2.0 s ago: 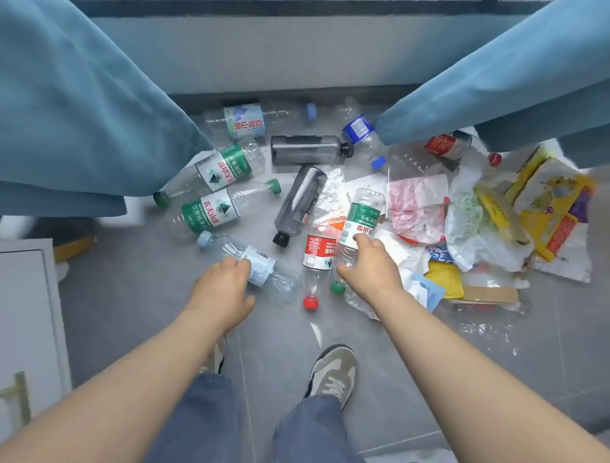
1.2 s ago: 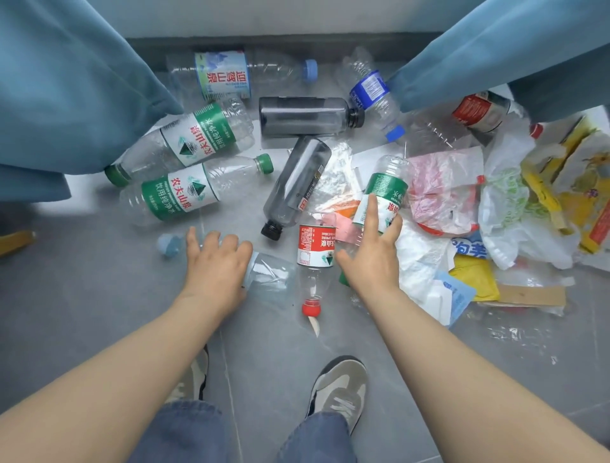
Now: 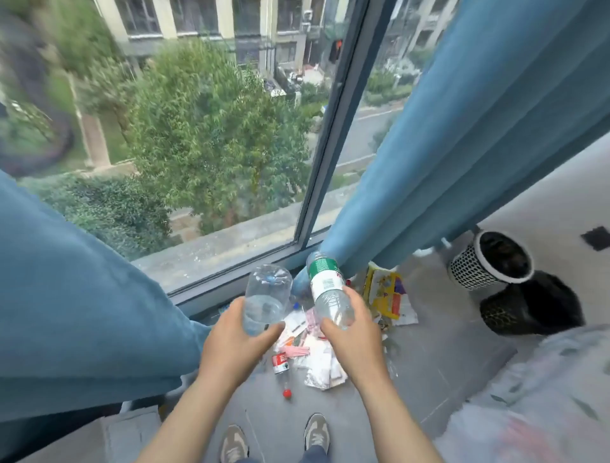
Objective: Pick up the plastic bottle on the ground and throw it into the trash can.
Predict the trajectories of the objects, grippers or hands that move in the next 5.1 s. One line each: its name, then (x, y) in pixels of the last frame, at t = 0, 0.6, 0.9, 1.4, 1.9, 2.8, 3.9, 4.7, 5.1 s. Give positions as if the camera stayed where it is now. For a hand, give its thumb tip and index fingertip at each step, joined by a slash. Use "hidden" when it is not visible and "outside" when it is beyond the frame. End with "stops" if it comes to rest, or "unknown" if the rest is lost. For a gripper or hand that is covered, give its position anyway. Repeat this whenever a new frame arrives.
clear bottle with pale blue label and cap: (265, 305) outside outside outside outside outside (520, 235) (466, 268) (470, 264)
clear bottle with green label and cap: (329, 289) outside outside outside outside outside (572, 244) (508, 271) (488, 269)
left hand: (283, 320)/(263, 310) outside unknown
right hand: (321, 321)/(339, 285) outside unknown

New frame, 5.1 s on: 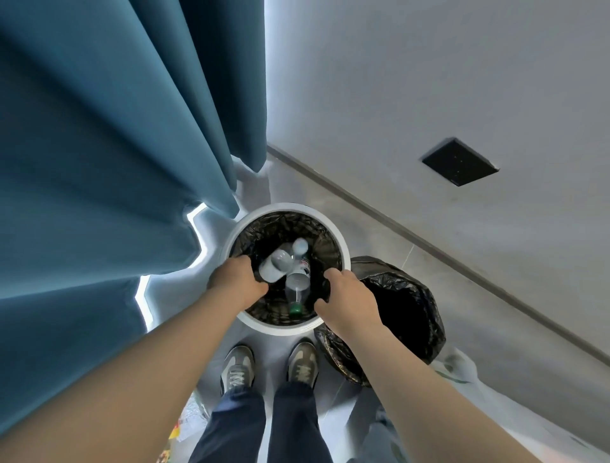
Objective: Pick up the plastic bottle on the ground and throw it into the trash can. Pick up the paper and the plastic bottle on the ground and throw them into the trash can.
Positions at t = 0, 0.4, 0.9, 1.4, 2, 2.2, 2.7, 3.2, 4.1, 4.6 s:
left hand: (265, 283)/(246, 269) (258, 312)/(253, 295) outside/(173, 408) unknown
right hand: (322, 296)/(326, 276) (336, 311)/(330, 291) (350, 457)/(338, 374) unknown

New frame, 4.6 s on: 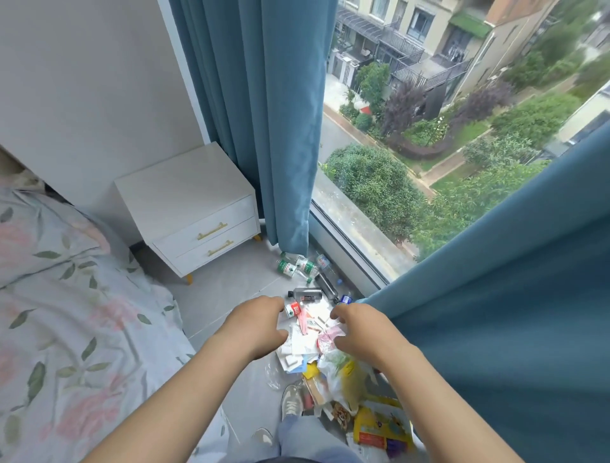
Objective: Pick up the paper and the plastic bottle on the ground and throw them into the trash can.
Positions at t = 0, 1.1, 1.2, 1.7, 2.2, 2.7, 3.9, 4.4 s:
left hand: (284, 323)/(283, 304) (287, 226)/(294, 224) (286, 231)/(294, 230) (287, 266)/(292, 264) (282, 293)/(284, 289) (271, 312)/(274, 307) (282, 322)/(285, 305) (283, 320)/(286, 307)
right hand: (341, 334)/(329, 311) (313, 266)/(320, 258) (312, 272)/(319, 264) (317, 303)/(325, 296) (300, 331)/(307, 328) (287, 343)/(293, 341) (289, 347)/(306, 352) (288, 348)/(308, 359)

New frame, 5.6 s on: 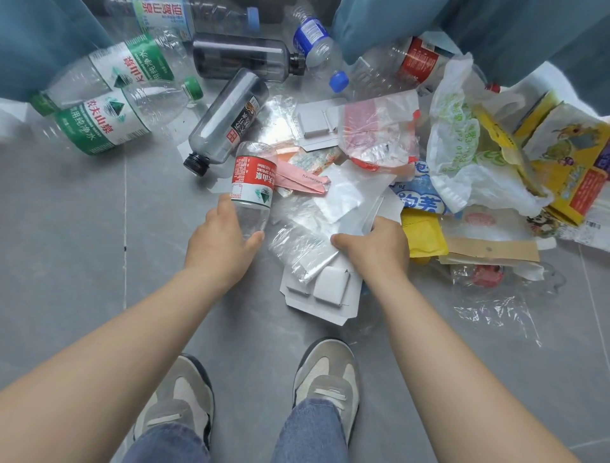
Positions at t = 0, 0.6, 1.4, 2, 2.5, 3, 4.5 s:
clear bottle with red label and cap: (253, 189) (260, 193) outside hidden hidden hidden hidden
bunch of translucent wrappers and paper: (338, 221) (357, 185) hidden hidden hidden hidden hidden
white cardboard packaging insert: (324, 291) (356, 275) (374, 286) (374, 286) (374, 286) hidden hidden
right hand: (336, 236)/(350, 237) (370, 212)/(378, 213) unknown

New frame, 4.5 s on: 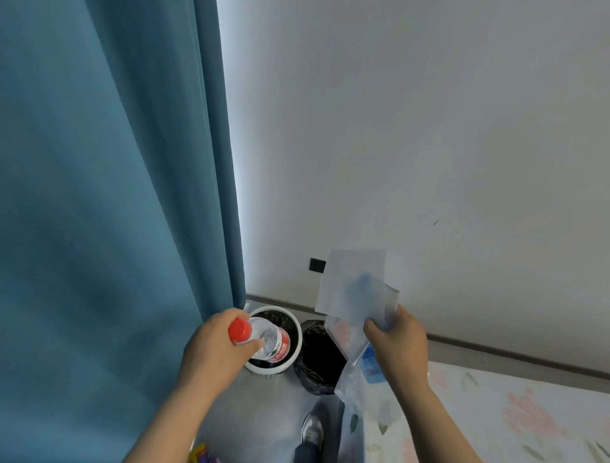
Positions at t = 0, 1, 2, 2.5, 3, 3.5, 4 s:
clear bottle with red label and cap: (264, 340) (270, 328) (264, 353) (259, 357) stops
bunch of translucent wrappers and paper: (356, 301) (332, 290) (326, 326) (326, 339) (327, 352) (326, 352) (320, 356)
left hand: (263, 340)/(250, 320) (278, 302)/(270, 296) (270, 335)/(266, 331) (292, 340)/(289, 333) (313, 331)/(313, 332) (311, 345)/(307, 338) (310, 339)/(308, 335)
right hand: (372, 321)/(378, 325) (339, 282)/(346, 288) (330, 324)/(333, 323) (332, 334)/(335, 332) (338, 343)/(333, 338) stops

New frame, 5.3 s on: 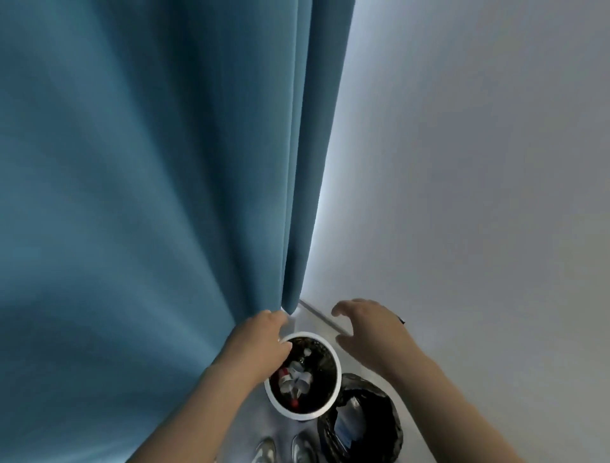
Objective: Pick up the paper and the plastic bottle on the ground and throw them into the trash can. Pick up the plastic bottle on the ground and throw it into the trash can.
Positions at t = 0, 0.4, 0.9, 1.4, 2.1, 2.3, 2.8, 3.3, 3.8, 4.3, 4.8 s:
left hand: (290, 332)/(287, 320) (230, 353)/(215, 335) outside outside unknown
right hand: (341, 327)/(328, 303) (288, 315)/(265, 296) outside outside unknown

